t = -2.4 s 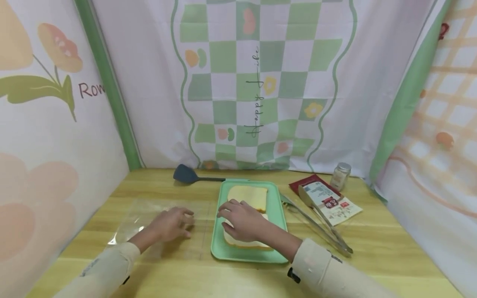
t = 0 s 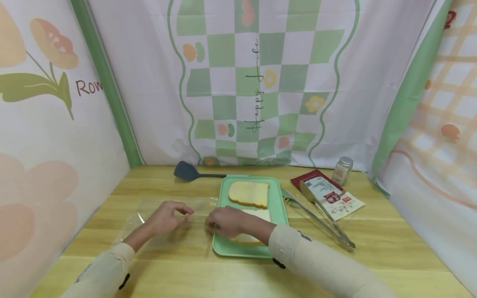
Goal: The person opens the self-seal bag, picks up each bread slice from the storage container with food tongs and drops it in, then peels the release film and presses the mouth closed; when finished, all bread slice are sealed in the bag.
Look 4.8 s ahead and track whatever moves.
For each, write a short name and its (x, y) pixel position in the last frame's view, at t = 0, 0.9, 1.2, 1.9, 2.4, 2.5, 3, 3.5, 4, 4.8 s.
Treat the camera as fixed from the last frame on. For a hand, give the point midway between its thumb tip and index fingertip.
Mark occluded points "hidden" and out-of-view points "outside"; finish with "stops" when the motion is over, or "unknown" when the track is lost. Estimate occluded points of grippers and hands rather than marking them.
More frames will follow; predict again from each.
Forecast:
left hand: (201, 216) (176, 219) (168, 227) (162, 220) (157, 211) (155, 209) (158, 214) (159, 215) (158, 214) (158, 209)
right hand: (218, 230) (215, 233) (215, 233) (216, 233) (216, 232) (216, 233) (210, 224) (211, 222) (209, 217) (213, 233)

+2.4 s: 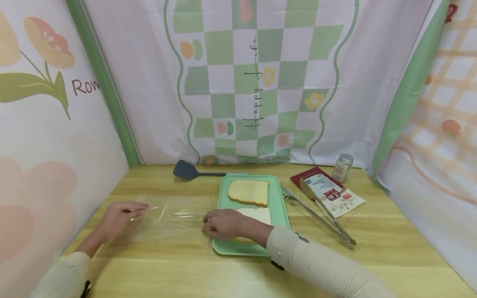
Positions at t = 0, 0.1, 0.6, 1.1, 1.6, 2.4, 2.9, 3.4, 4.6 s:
right hand: (216, 232) (216, 232) (210, 223) (211, 221) (209, 216) (213, 233) (212, 237) (214, 232) (293, 203)

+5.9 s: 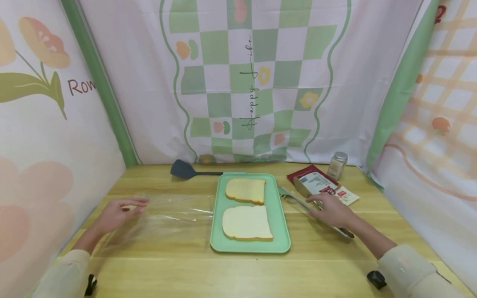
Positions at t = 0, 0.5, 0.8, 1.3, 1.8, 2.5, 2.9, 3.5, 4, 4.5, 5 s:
clear plastic self-seal bag: (161, 222) (162, 220) (162, 218) (163, 217) (164, 217) (164, 216) stops
metal food tongs: (316, 209) (314, 207) (309, 212) (307, 221) (310, 219) (304, 221) (297, 219) (297, 225) (298, 230) (295, 225) (293, 222)
pale bread slice: (247, 223) (247, 223) (247, 223) (247, 223) (247, 223) (239, 225) (237, 220) (233, 227) stops
left hand: (155, 207) (159, 203) (159, 202) (162, 200) stops
right hand: (317, 206) (314, 204) (312, 210) (310, 220) (312, 213) (306, 213) (302, 211) (301, 215) stops

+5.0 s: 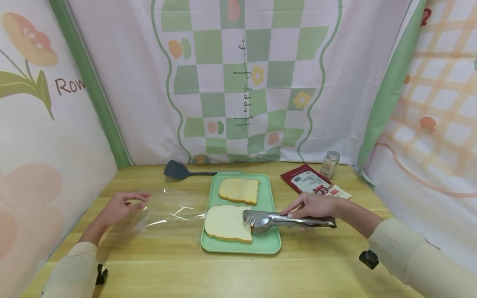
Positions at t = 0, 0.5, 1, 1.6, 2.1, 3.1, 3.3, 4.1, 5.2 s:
metal food tongs: (288, 221) (289, 224) (290, 228) (292, 225) (287, 223) (275, 221) (275, 220) (268, 224) (267, 217)
pale bread slice: (227, 223) (228, 223) (229, 223) (229, 218) (221, 217) (212, 213) (213, 212) (204, 217) (206, 213)
left hand: (157, 204) (157, 203) (157, 204) (156, 203) (154, 202) (149, 203) stops
right hand: (294, 216) (294, 220) (294, 224) (296, 221) (291, 218) (280, 217) (280, 217) (272, 220) (274, 214)

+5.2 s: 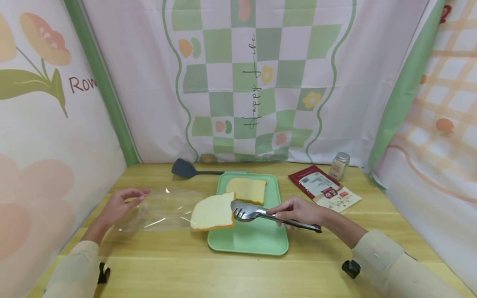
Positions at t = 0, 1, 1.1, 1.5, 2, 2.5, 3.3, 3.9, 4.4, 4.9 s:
metal food tongs: (274, 218) (268, 223) (268, 223) (269, 221) (266, 217) (254, 219) (251, 218) (243, 220) (232, 220) (221, 217)
pale bread slice: (213, 212) (212, 220) (211, 220) (210, 218) (209, 213) (199, 213) (197, 212) (189, 213) (180, 214) (171, 213)
right hand: (281, 216) (273, 221) (273, 221) (275, 219) (273, 216) (261, 217) (257, 217) (248, 219) (238, 219) (227, 216)

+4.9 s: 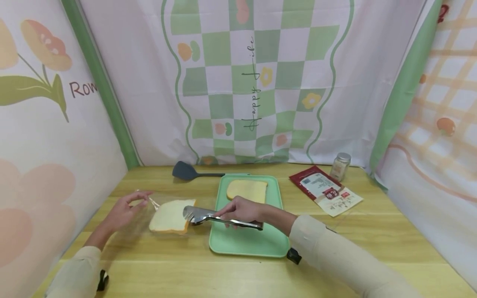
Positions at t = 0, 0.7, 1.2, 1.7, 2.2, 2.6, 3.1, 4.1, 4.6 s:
clear plastic self-seal bag: (164, 214) (165, 215) (165, 218) (163, 222) (163, 225) stops
metal food tongs: (221, 219) (217, 219) (215, 219) (214, 220) (214, 221) (214, 222) (226, 225) (280, 202) (294, 200)
pale bread slice: (172, 216) (164, 217) (164, 221) (163, 222) (162, 223) (163, 225) (168, 228) stops
left hand: (159, 202) (159, 202) (161, 205) (171, 211) (160, 214) (162, 217) (163, 215) stops
right hand: (228, 218) (223, 217) (221, 219) (220, 220) (220, 221) (220, 221) (234, 222) (290, 198) (304, 195)

